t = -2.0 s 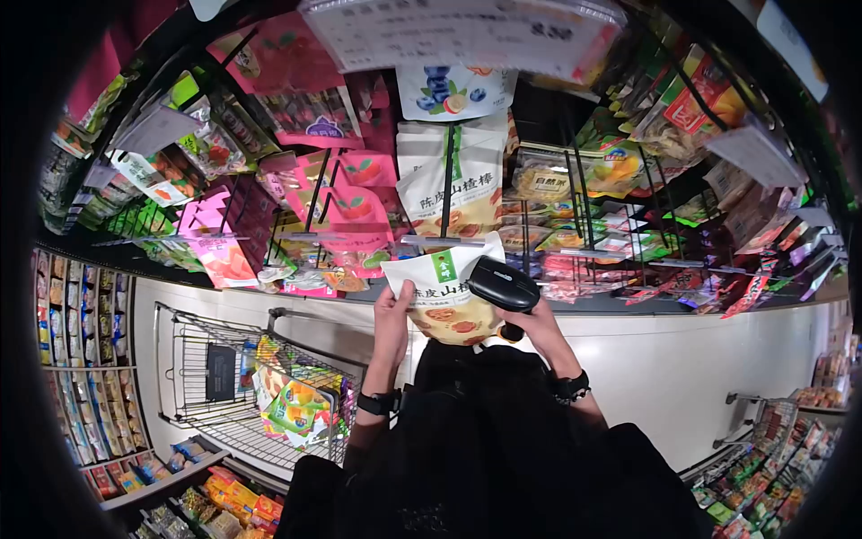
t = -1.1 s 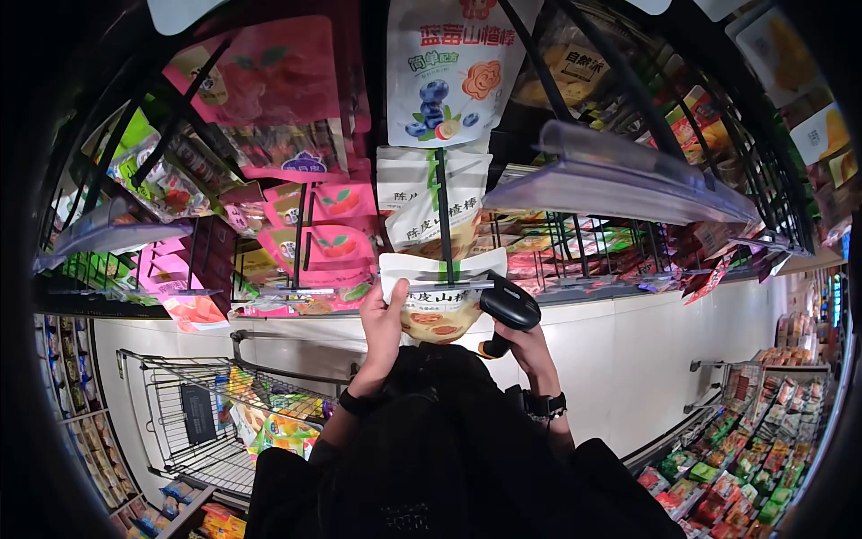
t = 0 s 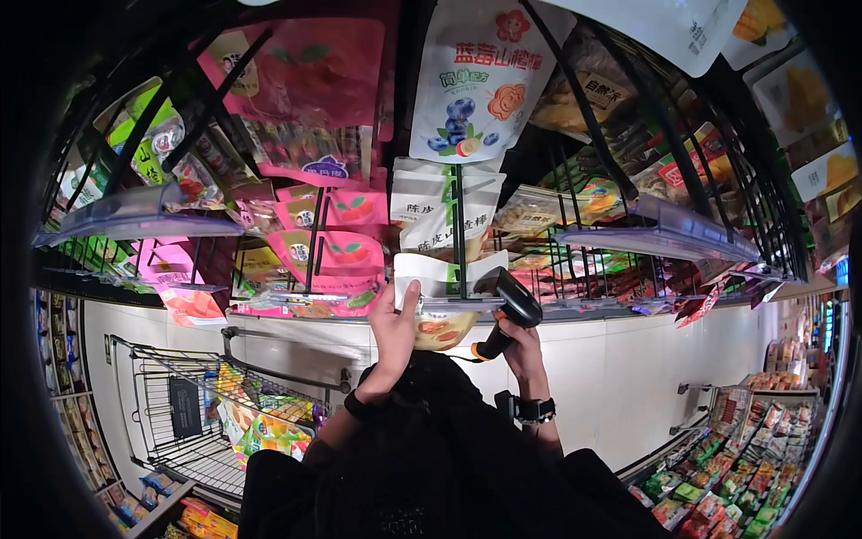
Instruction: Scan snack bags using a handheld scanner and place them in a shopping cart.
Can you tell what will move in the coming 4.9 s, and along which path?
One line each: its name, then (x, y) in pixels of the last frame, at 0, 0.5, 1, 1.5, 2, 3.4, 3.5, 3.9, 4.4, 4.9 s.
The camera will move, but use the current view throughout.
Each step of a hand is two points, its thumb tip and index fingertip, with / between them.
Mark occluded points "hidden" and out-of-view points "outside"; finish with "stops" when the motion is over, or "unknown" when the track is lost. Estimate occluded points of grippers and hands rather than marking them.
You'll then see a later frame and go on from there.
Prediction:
black handheld barcode scanner: (517, 302) (516, 278) (504, 337) (542, 389) (573, 428) (369, 473) (368, 473) (376, 474) (397, 478) (373, 483)
white and cream hawthorn snack bag: (446, 299) (441, 267) (441, 248) (449, 250) (445, 263) stops
left hand: (414, 285)/(415, 282) (451, 310)/(456, 286) (444, 281)/(451, 246) (482, 285)/(478, 242) (453, 391)/(453, 373) (275, 465)/(267, 466) (272, 467)/(261, 467) (238, 438)/(238, 435) (241, 424)/(243, 420) (232, 422)/(235, 423)
right hand: (502, 324)/(503, 304) (503, 293)/(503, 276) (493, 356)/(493, 351) (535, 406)/(533, 401) (567, 441)/(561, 439) (375, 496)/(374, 482) (373, 496)/(373, 481) (382, 498)/(383, 483) (401, 502)/(403, 490) (377, 508)/(380, 496)

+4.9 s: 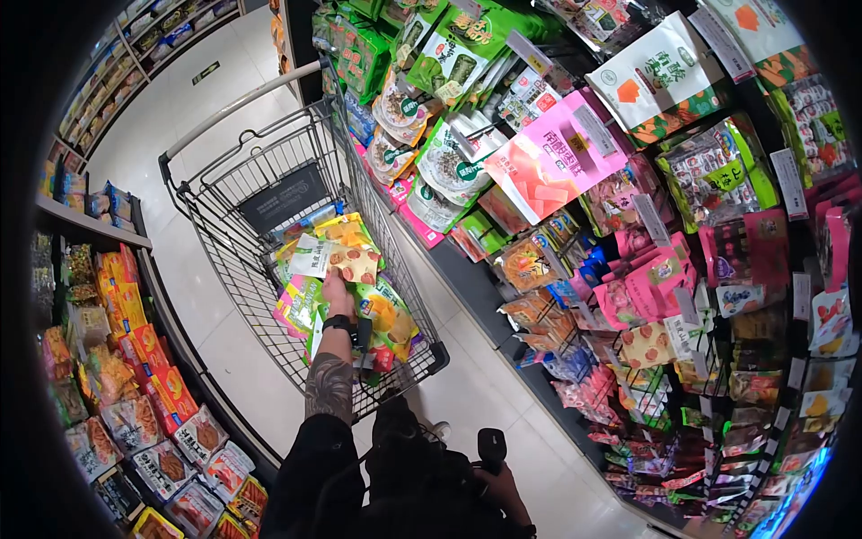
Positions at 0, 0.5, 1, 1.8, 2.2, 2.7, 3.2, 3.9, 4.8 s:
black handheld barcode scanner: (492, 447) (515, 427) (600, 447) (664, 468) (672, 473) (686, 474) (680, 459) (686, 447) (685, 407)
white and cream hawthorn snack bag: (335, 260) (419, 269) (546, 426) (680, 459) (688, 453) (697, 437) (697, 414) (665, 406) (669, 376)
left hand: (334, 268)/(336, 271) (368, 285)/(361, 280) (526, 431)/(542, 407) (692, 451)/(695, 440) (703, 439)/(706, 432) (711, 418)/(718, 415) (706, 387)/(717, 386) (682, 385)/(677, 383) (650, 365)/(648, 365)
right hand: (475, 472)/(479, 462) (501, 452)/(501, 442) (586, 467)/(581, 462) (659, 486)/(663, 472) (669, 486)/(673, 472) (682, 491)/(689, 476) (680, 472)/(685, 455) (679, 456)/(687, 435) (679, 417)/(687, 395)

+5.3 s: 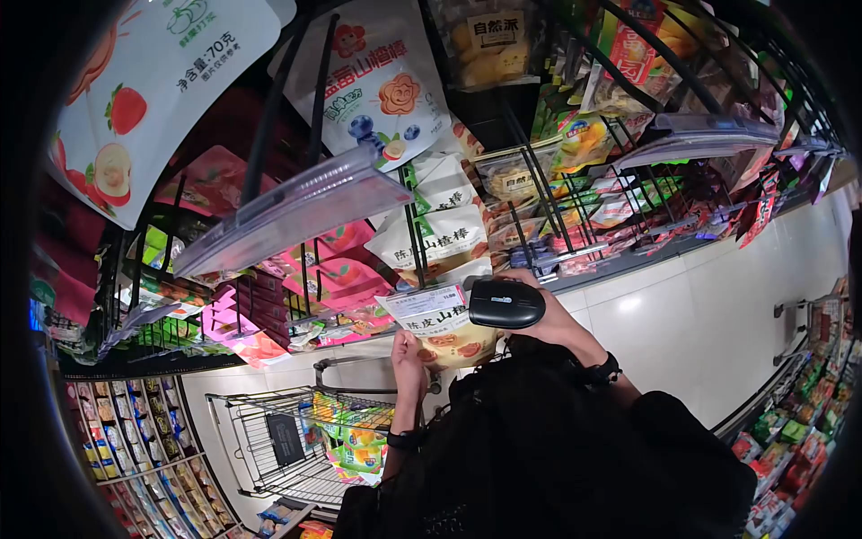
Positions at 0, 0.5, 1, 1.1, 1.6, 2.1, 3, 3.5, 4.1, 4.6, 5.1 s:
black handheld barcode scanner: (505, 303) (503, 296) (504, 285) (502, 281) (505, 287) (515, 289) (509, 204) (510, 197) (503, 216) (503, 225) (500, 232)
white and cream hawthorn snack bag: (442, 319) (437, 309) (439, 305) (437, 302) (432, 285) (438, 270) (445, 259) (446, 264) (452, 268) (449, 275) (450, 275)
left hand: (412, 333)/(414, 335) (398, 323)/(407, 327) (404, 321)/(409, 324) (402, 314)/(409, 318) (400, 308)/(390, 301) (463, 295)/(434, 265) (436, 282)/(385, 266) (442, 277)/(402, 268) (447, 280)/(409, 266) (427, 277)/(407, 270) (433, 284)/(399, 275)
right hand: (503, 335)/(496, 284) (499, 324)/(491, 284) (496, 312)/(496, 261) (497, 309)/(497, 263) (504, 311)/(503, 280) (505, 311)/(511, 280) (499, 222)/(501, 218) (493, 214)/(491, 206) (490, 235)/(488, 222) (491, 247)/(489, 236) (490, 259)/(484, 246)

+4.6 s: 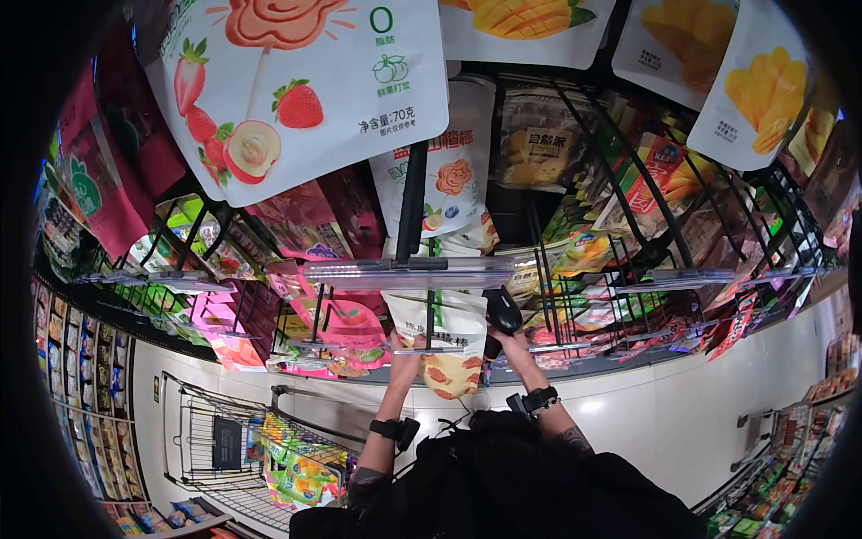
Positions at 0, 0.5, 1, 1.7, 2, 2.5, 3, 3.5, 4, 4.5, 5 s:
black handheld barcode scanner: (502, 310) (495, 316) (512, 311) (509, 465) (411, 491) (496, 472) (539, 483) (523, 498) (470, 499) (400, 491) (391, 493)
white and cream hawthorn snack bag: (444, 342) (444, 343) (452, 338) (449, 351) (449, 351) (449, 351) (443, 344) (425, 337) stops
left hand: (423, 339)/(405, 327) (428, 347)/(398, 330) (433, 348)/(397, 337) (416, 420)/(402, 405) (431, 449)/(425, 439) (445, 433)/(437, 424) (429, 376)/(424, 375) (397, 363)/(393, 359) (376, 420)/(369, 406) (344, 515)/(344, 513) (350, 521)/(352, 521)
right hand: (488, 326)/(487, 317) (481, 337)/(477, 324) (499, 332)/(500, 321) (509, 497)/(511, 476) (439, 516)/(432, 489) (488, 491)/(489, 488) (527, 501)/(526, 497) (510, 512)/(511, 507) (457, 514)/(462, 509) (395, 508)/(406, 503) (390, 510)/(398, 504)

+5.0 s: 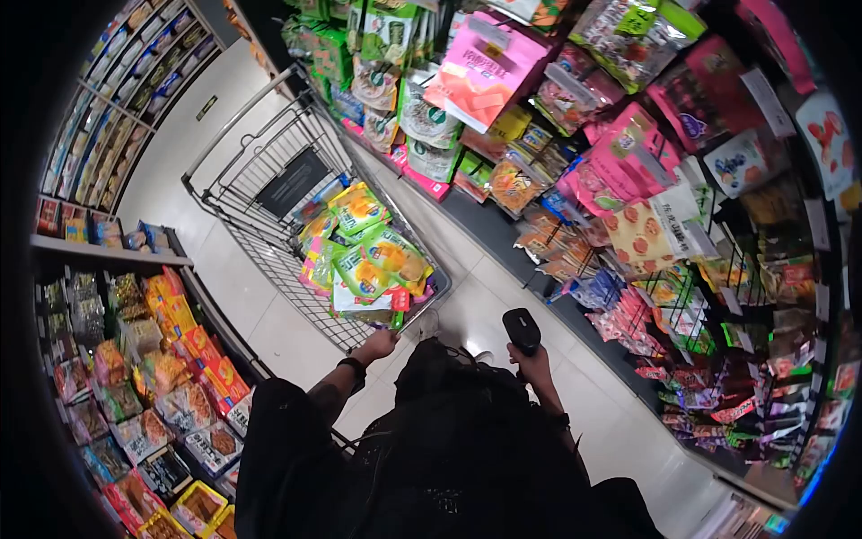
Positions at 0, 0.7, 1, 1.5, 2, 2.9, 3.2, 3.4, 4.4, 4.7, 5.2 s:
black handheld barcode scanner: (521, 330) (635, 341) (685, 299) (696, 265) (697, 252) (683, 249) (691, 263) (692, 260) (693, 249) (694, 234) (701, 236)
white and cream hawthorn snack bag: (652, 228) (652, 228) (652, 228) (655, 240) (649, 245) (639, 248) (659, 261) (662, 261) (644, 254) (640, 248) (638, 249)
left hand: (398, 337)/(395, 338) (485, 316)/(474, 312) (648, 228)/(645, 205) (656, 204)/(645, 202) (652, 201)/(643, 200) (634, 214)/(631, 215) (650, 222)/(636, 213) (649, 224)/(640, 218) (632, 206)/(633, 211) stops
right hand: (509, 347)/(512, 345) (617, 342)/(617, 336) (672, 301)/(673, 295) (686, 270)/(684, 265) (686, 260)/(686, 255) (674, 256)/(673, 247) (687, 263)/(676, 261) (691, 271)/(675, 276) (683, 251)/(682, 245) (684, 236)/(680, 232) (691, 239)/(690, 233)

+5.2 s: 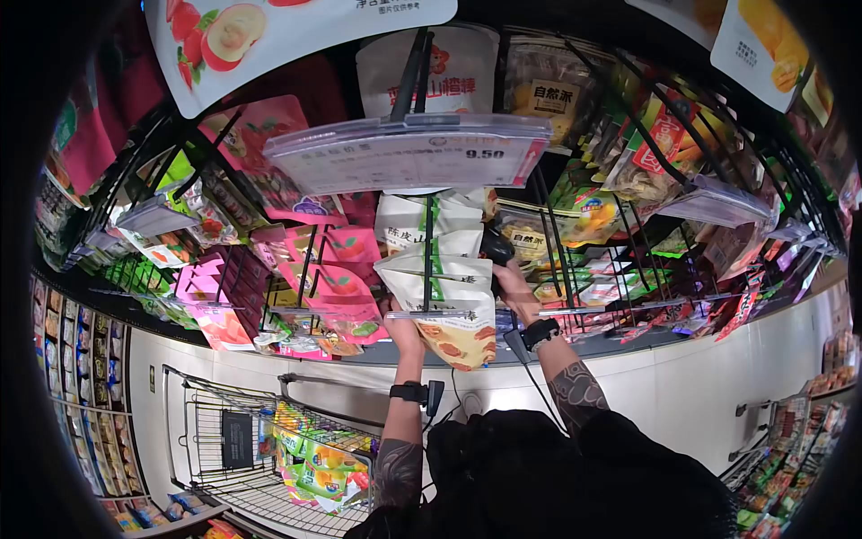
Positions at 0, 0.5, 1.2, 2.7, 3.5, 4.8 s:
black handheld barcode scanner: (496, 244) (498, 235) (494, 246) (515, 230) (506, 237) (502, 297)
right hand: (483, 263)/(478, 256) (483, 253)/(483, 246) (479, 263)/(476, 253) (497, 248)/(495, 244) (489, 253)/(486, 242) (482, 322)/(481, 309)

